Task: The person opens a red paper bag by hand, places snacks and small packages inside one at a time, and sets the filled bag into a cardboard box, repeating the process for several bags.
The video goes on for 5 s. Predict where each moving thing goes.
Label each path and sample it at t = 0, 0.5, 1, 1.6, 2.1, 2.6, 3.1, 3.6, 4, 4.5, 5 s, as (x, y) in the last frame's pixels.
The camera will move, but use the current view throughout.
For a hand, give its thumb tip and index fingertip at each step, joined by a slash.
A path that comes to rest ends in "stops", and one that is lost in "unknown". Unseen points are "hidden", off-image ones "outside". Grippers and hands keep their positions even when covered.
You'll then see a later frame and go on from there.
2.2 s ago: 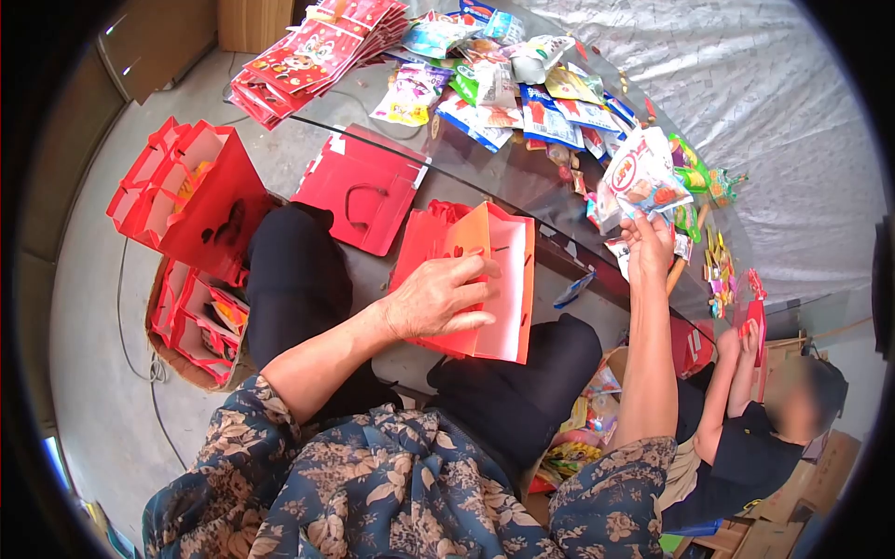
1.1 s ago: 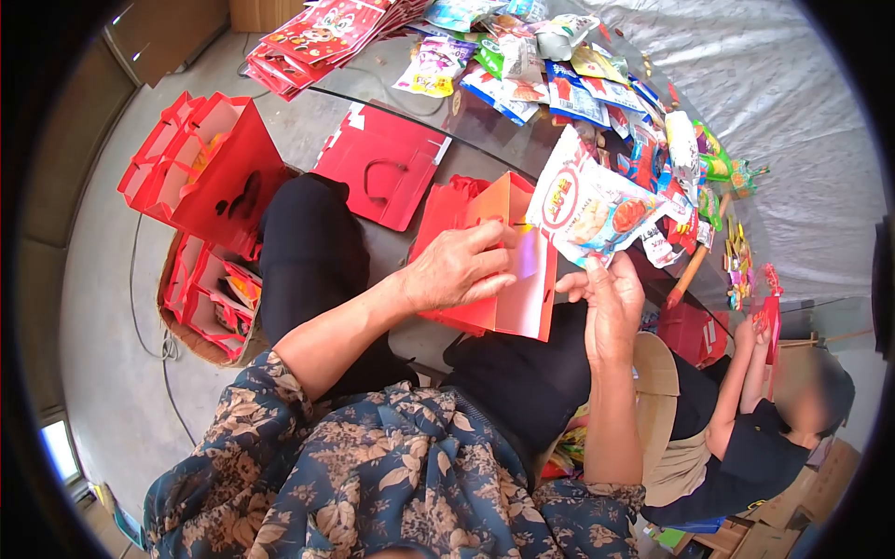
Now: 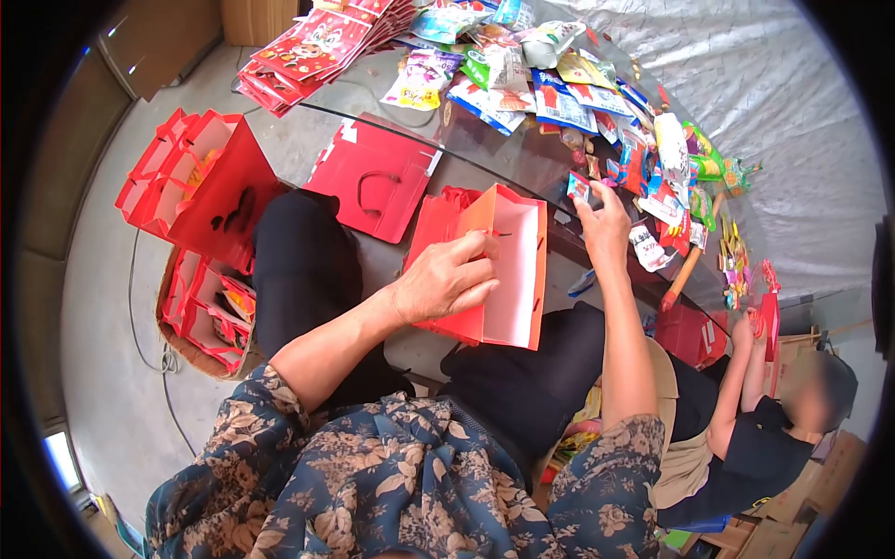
small blue and red packet: (579, 187) (565, 212) hidden hidden hidden hidden hidden hidden hidden hidden hidden
small wrapped candies: (593, 165) (593, 165) (597, 170) (592, 167) (584, 194) (532, 233) hidden hidden hidden hidden hidden
white snack packet with black lettering: (647, 247) (647, 247) (647, 247) (647, 247) (647, 247) (647, 247) (647, 247) (647, 247) (654, 240) (581, 245) (493, 269)
left hand: (490, 284)/(484, 280) (491, 282)/(486, 276) (489, 282)/(482, 278) (495, 283)/(489, 278) (491, 281)/(483, 278) (493, 281)/(487, 277) (484, 273)/(478, 272) (493, 262)/(488, 253) (485, 246)/(482, 244) (479, 251)/(475, 250) (481, 253)/(481, 253)
right hand: (580, 201)/(593, 185) (571, 217)/(564, 218) (587, 169)/(609, 160) (583, 171)/(593, 159) (590, 189)/(584, 180) (522, 240)/(536, 217) (587, 268)/(580, 260) (648, 279)/(643, 280) (660, 260)/(662, 256) (611, 265)/(606, 259) (538, 278)/(545, 269)

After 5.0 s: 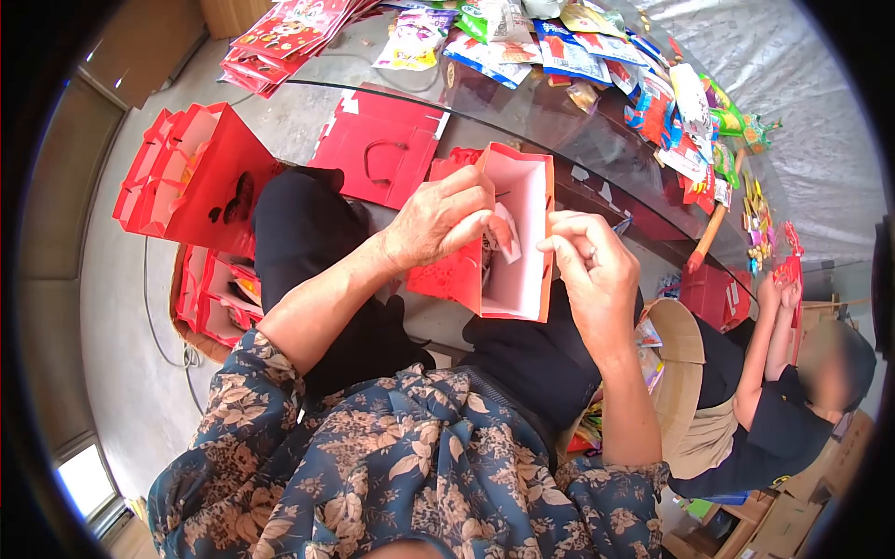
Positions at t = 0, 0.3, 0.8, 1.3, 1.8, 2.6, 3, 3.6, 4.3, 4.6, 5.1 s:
right hand: (554, 240)/(561, 230) (500, 284)/(497, 270) (498, 242)/(497, 232) (512, 254)/(507, 247) (501, 225)/(510, 213) (508, 239)/(506, 235) (473, 227)/(476, 213) (485, 232)/(482, 220) (507, 231)/(501, 224) (507, 205)/(496, 195) (537, 215)/(525, 192)

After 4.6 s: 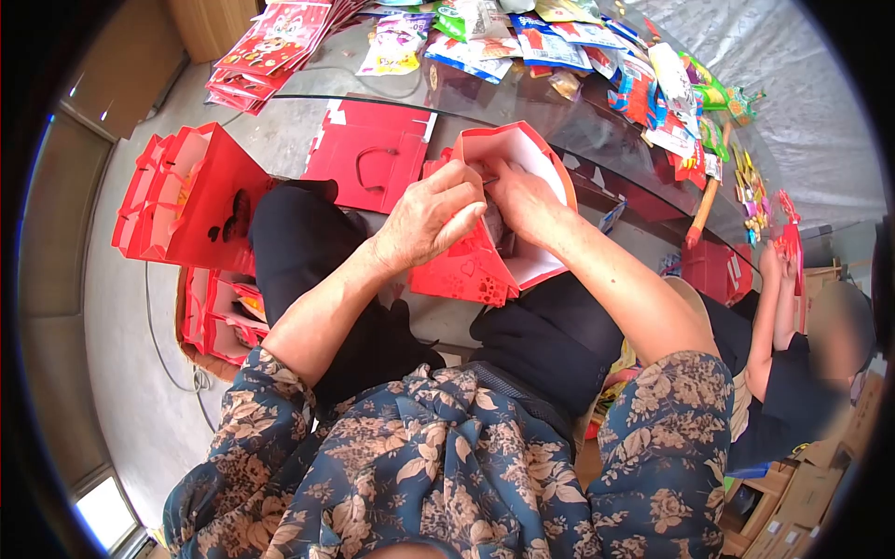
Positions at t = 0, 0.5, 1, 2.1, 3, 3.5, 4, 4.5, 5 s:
red paper gift bag: (491, 221) (487, 226) (471, 222) (454, 216) (460, 221) (464, 227) (458, 227) (485, 245) (478, 282)
clear and white packet with reddish snack: (484, 18) (484, 18) (484, 18) (504, 6) (462, 244) (462, 244) (470, 249) (483, 272) (521, 341)
left hand: (477, 205)/(476, 207) (470, 204)/(466, 210) (472, 213)/(463, 210) (454, 186)/(453, 197) (451, 185)/(448, 196) (441, 190)/(449, 183) (406, 222)/(410, 219) (460, 210)/(468, 184) (491, 146)/(520, 135)
right hand: (498, 199)/(487, 190) (528, 204)/(514, 183) (537, 129)/(528, 117) (539, 23)/(533, 25) (533, 230)/(535, 221) (563, 225)/(556, 227) (533, 235)/(516, 222) (505, 282)/(499, 257) (560, 245)/(553, 229)

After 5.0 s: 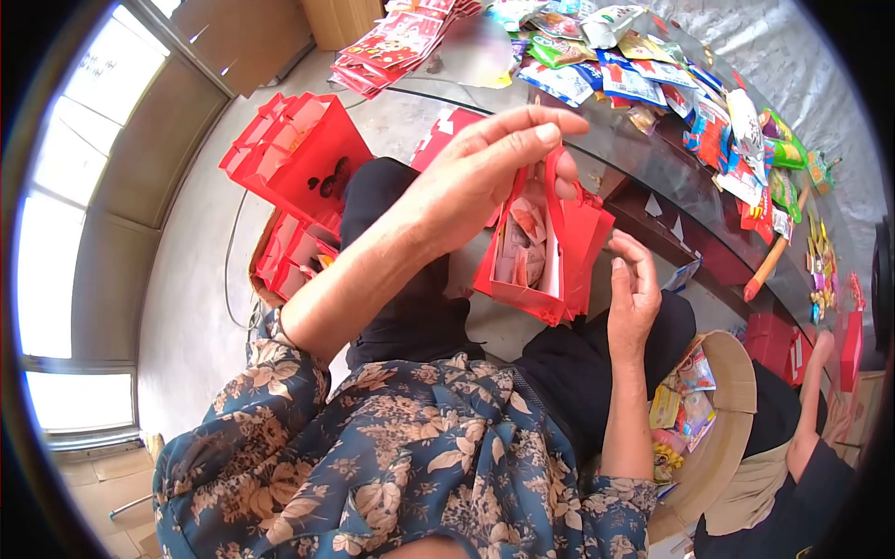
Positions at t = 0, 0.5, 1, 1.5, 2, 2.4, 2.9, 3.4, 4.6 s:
red paper gift bag: (526, 245) (278, 140) (261, 145) (296, 174) (307, 187) (319, 181) (334, 183) (333, 176) (348, 176)
right hand: (619, 260)/(614, 243) (605, 271)/(599, 257) (602, 273)/(596, 262) (590, 273)/(583, 263) (578, 277)/(570, 272) (570, 280)/(564, 275) (567, 284)/(561, 279) (563, 287)/(558, 282) (554, 291)/(551, 287)

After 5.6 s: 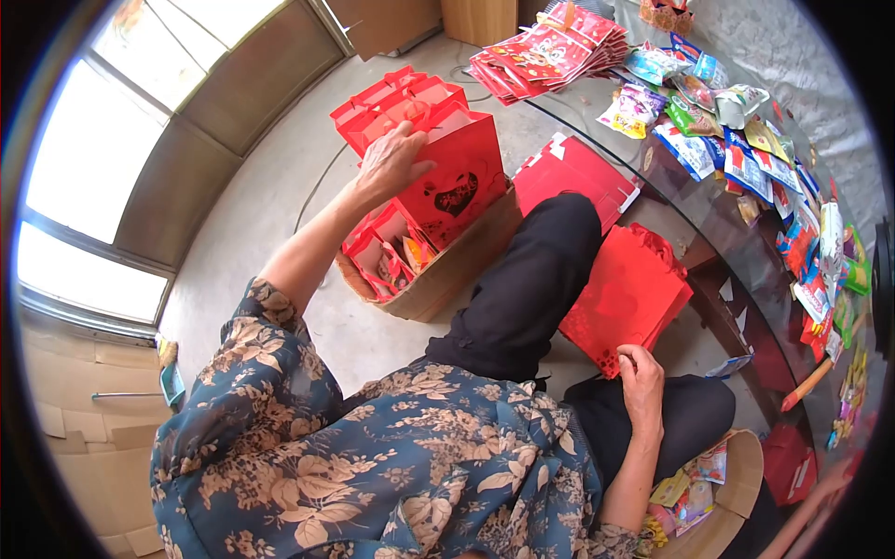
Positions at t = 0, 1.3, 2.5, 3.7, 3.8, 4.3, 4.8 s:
red paper gift bag: (450, 175) (432, 165) stops
left hand: (428, 166)/(421, 147) (652, 211)/(644, 198) (626, 278)/(635, 262) unknown
right hand: (626, 357)/(624, 350) (612, 365)/(613, 363) (602, 370)/(606, 366) (606, 367)/(608, 363) (604, 366)/(607, 362) (604, 370)/(608, 366) (601, 376)/(603, 371)

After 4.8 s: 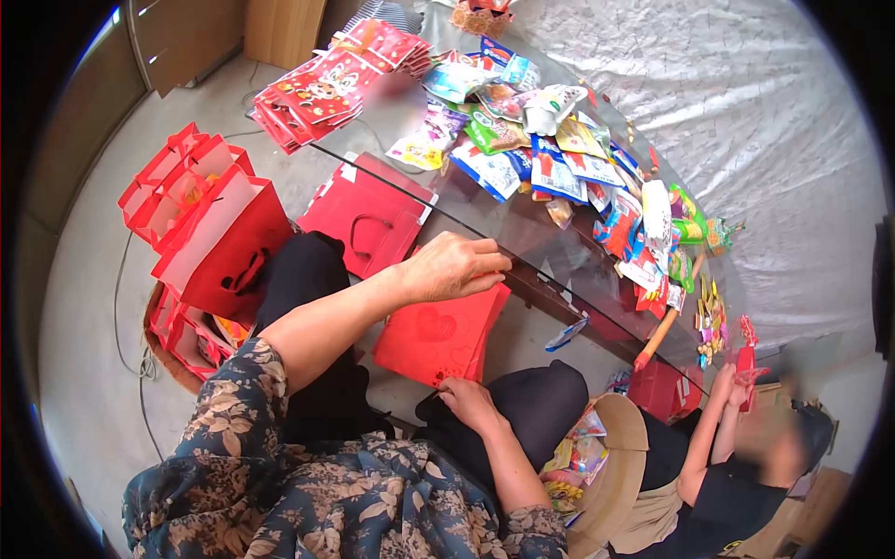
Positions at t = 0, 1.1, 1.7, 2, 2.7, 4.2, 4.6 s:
white pouch with green emblem: (552, 108) (552, 108) (552, 108) (552, 108) (562, 104) (583, 162) (590, 153)
yellow snack packet: (579, 137) (579, 137) (579, 137) (579, 137) (579, 137) (574, 186) hidden
blue-edged snack packet: (557, 172) (557, 172) (557, 172) (557, 172) (557, 172) (525, 207) hidden
flat white packet with red and blue print: (593, 169) (593, 169) (593, 169) (593, 169) (593, 169) (578, 213) hidden
left hand: (494, 282)/(506, 268) (474, 213)/(479, 229) (486, 236)/(488, 250) (499, 264)/(496, 273) (564, 122)/(551, 84) (550, 164)/(576, 154) (611, 235)/(641, 222)
right hand: (443, 394)/(443, 389) (584, 310)/(579, 300) (581, 252)/(590, 237) stops

